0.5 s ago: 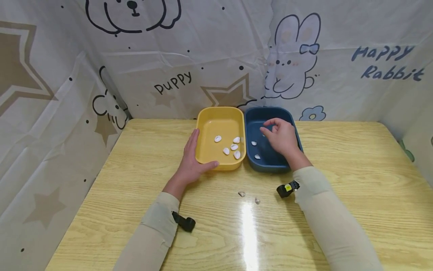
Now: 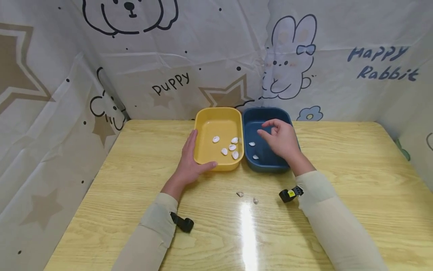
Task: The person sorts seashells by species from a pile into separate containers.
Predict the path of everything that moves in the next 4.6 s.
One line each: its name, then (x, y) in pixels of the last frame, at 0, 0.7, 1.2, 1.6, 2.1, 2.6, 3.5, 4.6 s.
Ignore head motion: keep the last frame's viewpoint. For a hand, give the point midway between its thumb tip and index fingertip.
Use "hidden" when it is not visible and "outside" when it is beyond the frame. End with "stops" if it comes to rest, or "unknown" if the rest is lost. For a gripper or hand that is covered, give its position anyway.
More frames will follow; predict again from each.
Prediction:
small pale spiral seashell: (255, 201) (255, 201) (255, 201) (255, 201) (255, 201) (254, 200) (255, 193) (255, 140)
right hand: (259, 128) (256, 144) (256, 166) (255, 185) (253, 199) (253, 199) (253, 193) (253, 141)

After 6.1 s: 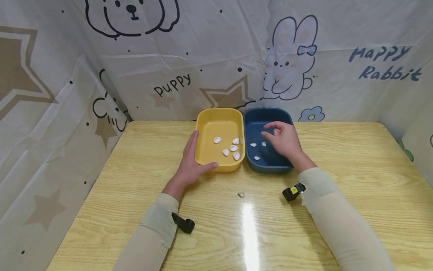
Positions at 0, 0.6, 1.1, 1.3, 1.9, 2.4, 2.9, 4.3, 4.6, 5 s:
small brown-edged seashell: (241, 195) (241, 195) (241, 195) (241, 195) (241, 195) (241, 195) (240, 196) (255, 156) (263, 139) (265, 133)
right hand: (261, 130) (257, 134) (247, 151) (244, 162) (239, 185) (240, 193) (240, 195) (254, 157) (262, 142) (263, 135)

